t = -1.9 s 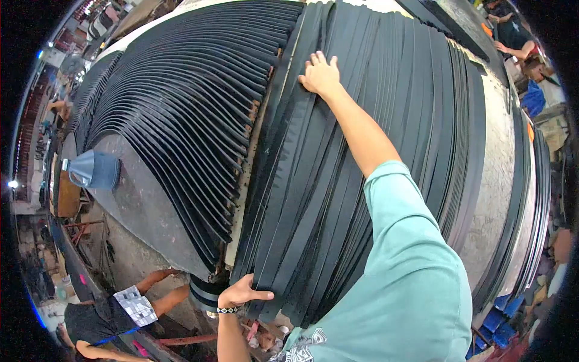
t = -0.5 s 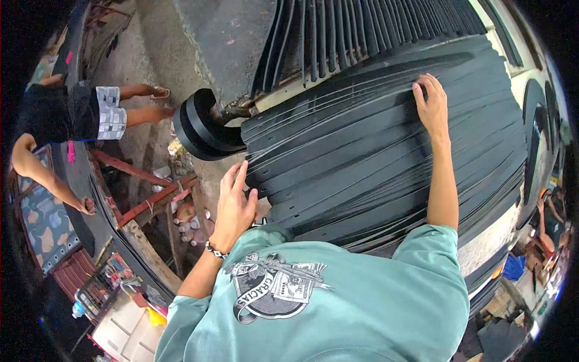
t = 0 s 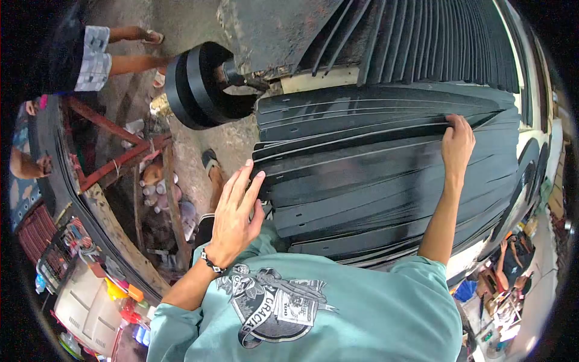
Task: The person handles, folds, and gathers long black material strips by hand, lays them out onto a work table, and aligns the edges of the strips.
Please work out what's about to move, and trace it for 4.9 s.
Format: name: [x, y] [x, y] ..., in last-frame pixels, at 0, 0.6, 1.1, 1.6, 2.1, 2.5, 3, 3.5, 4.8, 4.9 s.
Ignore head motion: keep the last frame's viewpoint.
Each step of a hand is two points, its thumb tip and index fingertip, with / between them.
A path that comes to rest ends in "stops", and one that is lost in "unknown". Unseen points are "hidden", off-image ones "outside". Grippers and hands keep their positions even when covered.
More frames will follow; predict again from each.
large stack of long black strips: [385, 163] [375, 160] [387, 166] [387, 169] [380, 173] [378, 166] [374, 173] [372, 167] [445, 186] [438, 184]
left hand: [254, 204]/[261, 172] [259, 196]/[260, 162] [281, 170]/[286, 151] [267, 186]/[278, 155] [273, 199]/[249, 146] [272, 211]/[250, 150] [255, 210]/[239, 147] [234, 188]/[232, 140] [247, 108]/[261, 100] [247, 107]/[268, 102]
right hand: [450, 125]/[449, 118] [372, 151]/[371, 138] [367, 132]/[370, 130] [359, 128]/[361, 130] [345, 134]/[346, 132] [344, 129]/[346, 128] [341, 133]/[340, 132] [291, 139]/[292, 135] [350, 137]/[374, 113] [344, 135]/[372, 113]

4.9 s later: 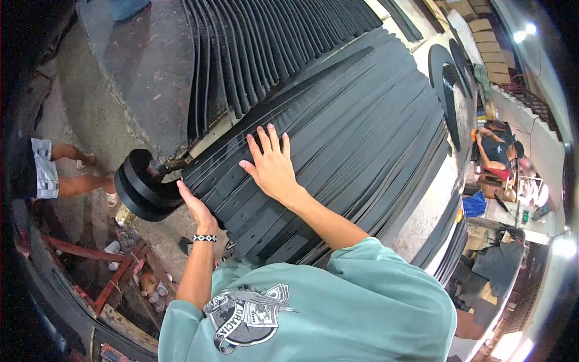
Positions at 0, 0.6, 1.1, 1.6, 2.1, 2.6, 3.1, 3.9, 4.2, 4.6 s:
large stack of long black strips: [339, 145] [329, 144] [335, 142] [337, 140] [336, 140] [336, 138] [336, 146] [331, 154] [348, 153] [348, 153]
left hand: [178, 182]/[191, 172] [172, 173]/[174, 167] [190, 174]/[196, 167] [200, 184]/[195, 171] [184, 185]/[191, 180] [187, 181]/[187, 175] [182, 179]/[181, 168] [206, 205]/[227, 199] [207, 211]/[229, 206] [215, 214]/[236, 208]
right hand: [243, 162]/[251, 135] [241, 164]/[243, 153] [233, 151]/[240, 128] [243, 147]/[244, 132] [243, 153]/[243, 138] [232, 156]/[235, 138] [233, 161]/[244, 133] [338, 178]/[340, 160] [354, 288]/[357, 269] [306, 338]/[312, 326]

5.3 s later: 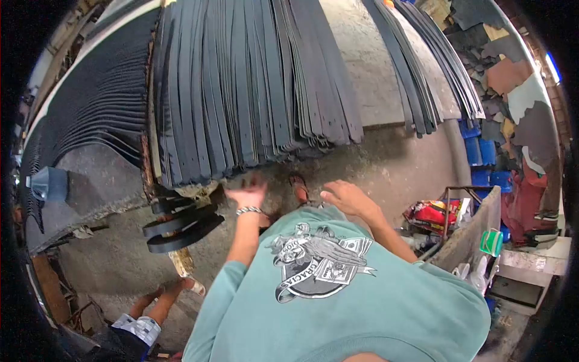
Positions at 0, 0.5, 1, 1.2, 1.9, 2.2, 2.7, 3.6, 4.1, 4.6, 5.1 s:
large stack of long black strips: [249, 68] [249, 68] [249, 68] [249, 68] [249, 68] [249, 68] [249, 68] [245, 48] stops
left hand: [226, 186]/[246, 175] [257, 150]/[274, 136] [258, 159]/[269, 146] [249, 184]/[264, 182] [364, 118]/[364, 101] [332, 114]/[332, 93] [334, 108]/[333, 90] [324, 67]/[303, 48] [322, 68]/[297, 53] stops
right hand: [324, 195]/[327, 186] [352, 188]/[356, 184] [347, 158]/[352, 160] [354, 162]/[355, 167] [379, 164]/[377, 167] [356, 211]/[357, 215] [381, 121]/[381, 129] outside outside stops

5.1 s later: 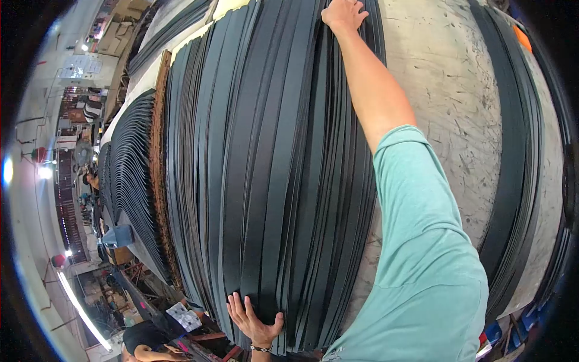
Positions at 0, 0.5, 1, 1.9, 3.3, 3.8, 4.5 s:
large stack of long black strips: [267, 149] [269, 149] [263, 151] [241, 195] [428, 281] stops
right hand: [329, 8]/[336, 6] [329, 15]/[337, 11] [323, 12]/[340, 7] [284, 45]/[310, 20] outside [404, 353]/[405, 349] outside

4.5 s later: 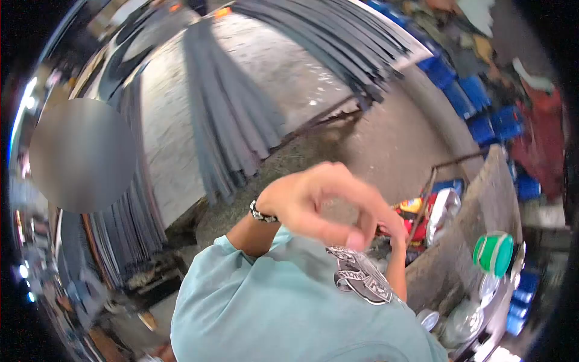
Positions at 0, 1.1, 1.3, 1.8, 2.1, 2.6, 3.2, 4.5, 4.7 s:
single long black strip: hidden hidden hidden [370, 34] [356, 34] [370, 20] hidden hidden hidden
left hand: [360, 247]/[386, 237] [494, 61]/[499, 62] [452, 78]/[453, 82] [391, 71]/[393, 72] [389, 75]/[386, 79] [397, 46]/[391, 45] [453, 9]/[452, 9] outside outside
right hand: [386, 213]/[382, 213] [432, 186]/[429, 189] [452, 170]/[449, 174] [475, 101]/[474, 104] [448, 88]/[446, 91] [459, 95]/[459, 100] [453, 86]/[452, 89] [401, 16]/[401, 18] [394, 14]/[395, 15]

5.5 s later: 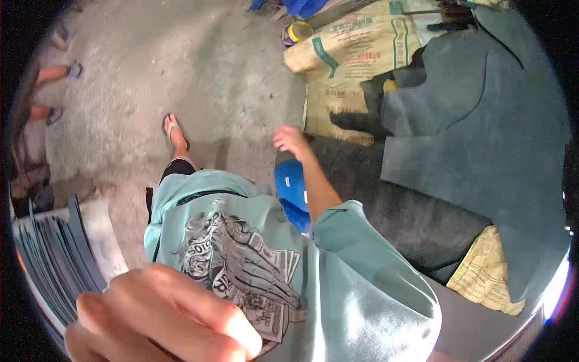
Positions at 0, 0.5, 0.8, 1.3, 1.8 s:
right hand: [278, 133]/[276, 134] [252, 109]/[249, 115] [252, 16]/[250, 22] outside outside

